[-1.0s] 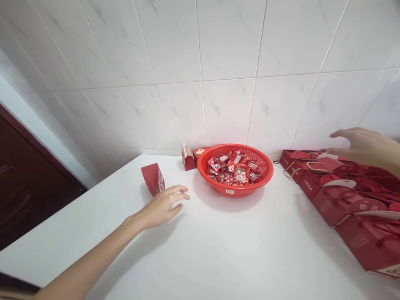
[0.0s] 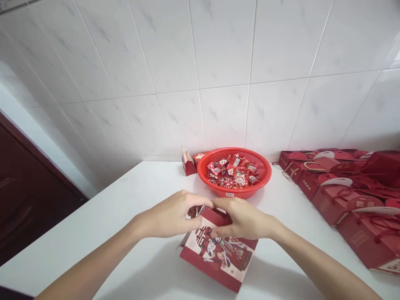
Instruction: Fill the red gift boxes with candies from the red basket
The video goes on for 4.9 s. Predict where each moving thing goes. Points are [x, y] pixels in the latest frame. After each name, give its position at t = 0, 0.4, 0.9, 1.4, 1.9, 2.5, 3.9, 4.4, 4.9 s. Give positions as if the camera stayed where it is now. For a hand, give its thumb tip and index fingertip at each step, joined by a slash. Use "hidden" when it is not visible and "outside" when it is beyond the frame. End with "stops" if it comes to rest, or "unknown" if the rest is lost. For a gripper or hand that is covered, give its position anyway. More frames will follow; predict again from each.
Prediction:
red gift box with wedding couple picture: [219, 248] [210, 223] [212, 227] stops
left hand: [204, 217]/[215, 213] [220, 188]/[220, 187] [222, 180]/[224, 185] [221, 173]/[221, 174] [235, 180]/[232, 175] [239, 156]/[238, 158] [229, 167]/[230, 155] [225, 188]/[234, 180] [232, 185]/[235, 184]
right hand: [211, 240]/[209, 214] [219, 221]/[217, 206] [248, 170]/[244, 168] [234, 164]/[240, 165] [242, 157]/[244, 159] [241, 158]/[237, 159] [241, 156]/[244, 159] stops

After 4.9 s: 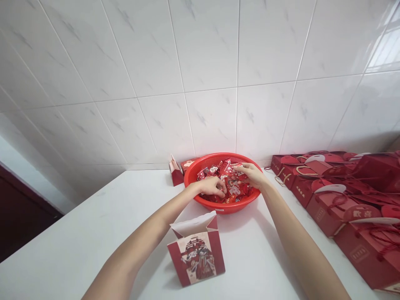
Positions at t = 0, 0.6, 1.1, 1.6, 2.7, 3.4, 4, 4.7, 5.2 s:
red gift box with wedding couple picture: [196, 252] [196, 252] [196, 252] [196, 252] [196, 252] [196, 252] [198, 252] [204, 249] [204, 247]
handful of red wrapped candies: [231, 170] [231, 171] [230, 172] [229, 171] [234, 168] [230, 166] [230, 166] [194, 216] [201, 213]
left hand: [222, 197]/[225, 196] [224, 180]/[228, 173] [216, 196]/[223, 187] [223, 187]/[222, 185] [226, 194]/[224, 192] [222, 178]/[223, 184] [186, 228]/[189, 239] [194, 247]/[198, 220] [194, 244]/[198, 218]
right hand: [230, 168]/[234, 169] [231, 169]/[233, 169] [230, 176]/[232, 171] [231, 178]/[233, 172] [234, 169]/[237, 165] [230, 164]/[231, 160] [225, 166]/[226, 158] [194, 216]/[185, 212] [188, 222]/[181, 215]

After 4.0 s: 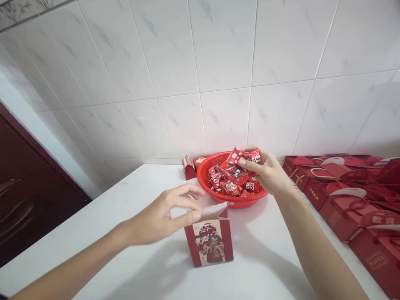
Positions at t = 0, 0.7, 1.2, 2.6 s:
red gift box with wedding couple picture: [209, 238] [214, 237] [215, 236] [213, 228]
handful of red wrapped candies: [242, 161] [209, 201] [216, 199] hidden
left hand: [202, 211]/[204, 221] [208, 229]/[211, 208] [207, 227]/[211, 206] [200, 215]/[203, 216]
right hand: [238, 160]/[239, 153] [209, 201]/[202, 197] [204, 205]/[198, 199] [219, 205]/[215, 210]

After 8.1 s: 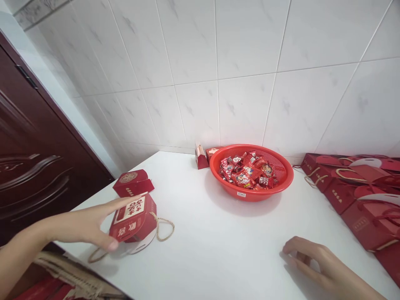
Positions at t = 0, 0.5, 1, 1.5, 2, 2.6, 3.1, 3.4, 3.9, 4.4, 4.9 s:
red gift box with rope handles: [134, 221] [190, 209] [216, 231] [220, 214] [222, 213] [225, 224] [227, 220] stops
handful of red and yellow wrapped candies: hidden hidden hidden hidden hidden hidden hidden hidden [249, 157] [256, 153] [261, 157]
left hand: [120, 235]/[138, 198] [190, 201]/[197, 192] [233, 195]/[228, 199] [225, 210]/[226, 210] [217, 217]/[221, 211] [207, 231]/[220, 192] [216, 211]/[227, 194] [228, 172]/[231, 169] [245, 166]/[246, 159] [241, 167]/[245, 167] [233, 185]/[242, 183]
right hand: [287, 254]/[283, 261] [261, 252]/[250, 247] [223, 230]/[224, 237] [219, 225]/[230, 226] [239, 225]/[240, 224] [257, 215]/[257, 215] [249, 179]/[250, 177] [247, 188]/[241, 178] [247, 163]/[248, 164] [257, 155]/[257, 153] [259, 158]/[260, 152]

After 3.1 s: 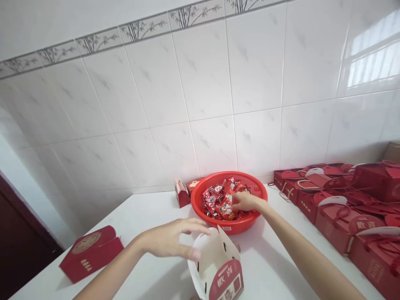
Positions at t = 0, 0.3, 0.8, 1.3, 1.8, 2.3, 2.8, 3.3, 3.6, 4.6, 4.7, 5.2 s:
handful of red and yellow wrapped candies: hidden hidden [228, 186] [234, 181] [238, 184] [245, 181] [237, 191] [235, 192] [235, 192] [233, 188] [232, 188] [235, 186]
left hand: [202, 261]/[212, 234] [211, 206]/[215, 202] [227, 196]/[227, 188] [224, 197]/[227, 196] [220, 219]/[229, 215] [223, 191]/[226, 190] [229, 193]/[233, 192] [230, 194]/[233, 195] [230, 195]/[234, 198] [227, 190]/[226, 186] stops
right hand: [233, 209]/[234, 207] [233, 220]/[226, 210] [228, 192]/[229, 193] [235, 183]/[234, 182] [237, 186]/[236, 180] [243, 176]/[244, 178] [236, 185]/[238, 185] [230, 186]/[235, 186] [231, 187]/[237, 184] [234, 196]/[232, 186] [234, 195]/[232, 185] [232, 189]/[236, 182]

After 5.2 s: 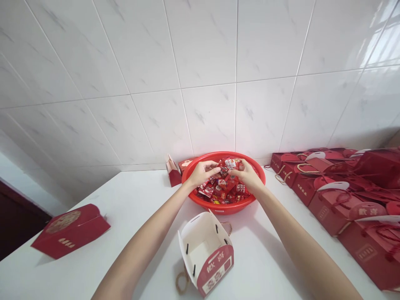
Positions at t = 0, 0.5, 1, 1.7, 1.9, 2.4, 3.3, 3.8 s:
handful of red and yellow wrapped candies: [231, 167] [230, 167] [232, 167] [233, 167] [233, 167] [235, 166] [225, 165] [205, 207]
left hand: [222, 170]/[220, 169] [222, 168]/[219, 172] [214, 193]/[216, 192] [217, 204]/[209, 199] [211, 203]/[211, 198] [219, 186]/[222, 180] [223, 173]/[221, 164] [201, 229]/[206, 216]
right hand: [228, 171]/[231, 163] [224, 172]/[229, 164] [228, 169]/[234, 163] [228, 170]/[233, 163] [228, 170]/[234, 164] [230, 168]/[237, 163] [222, 170]/[227, 163] [204, 223]/[212, 207]

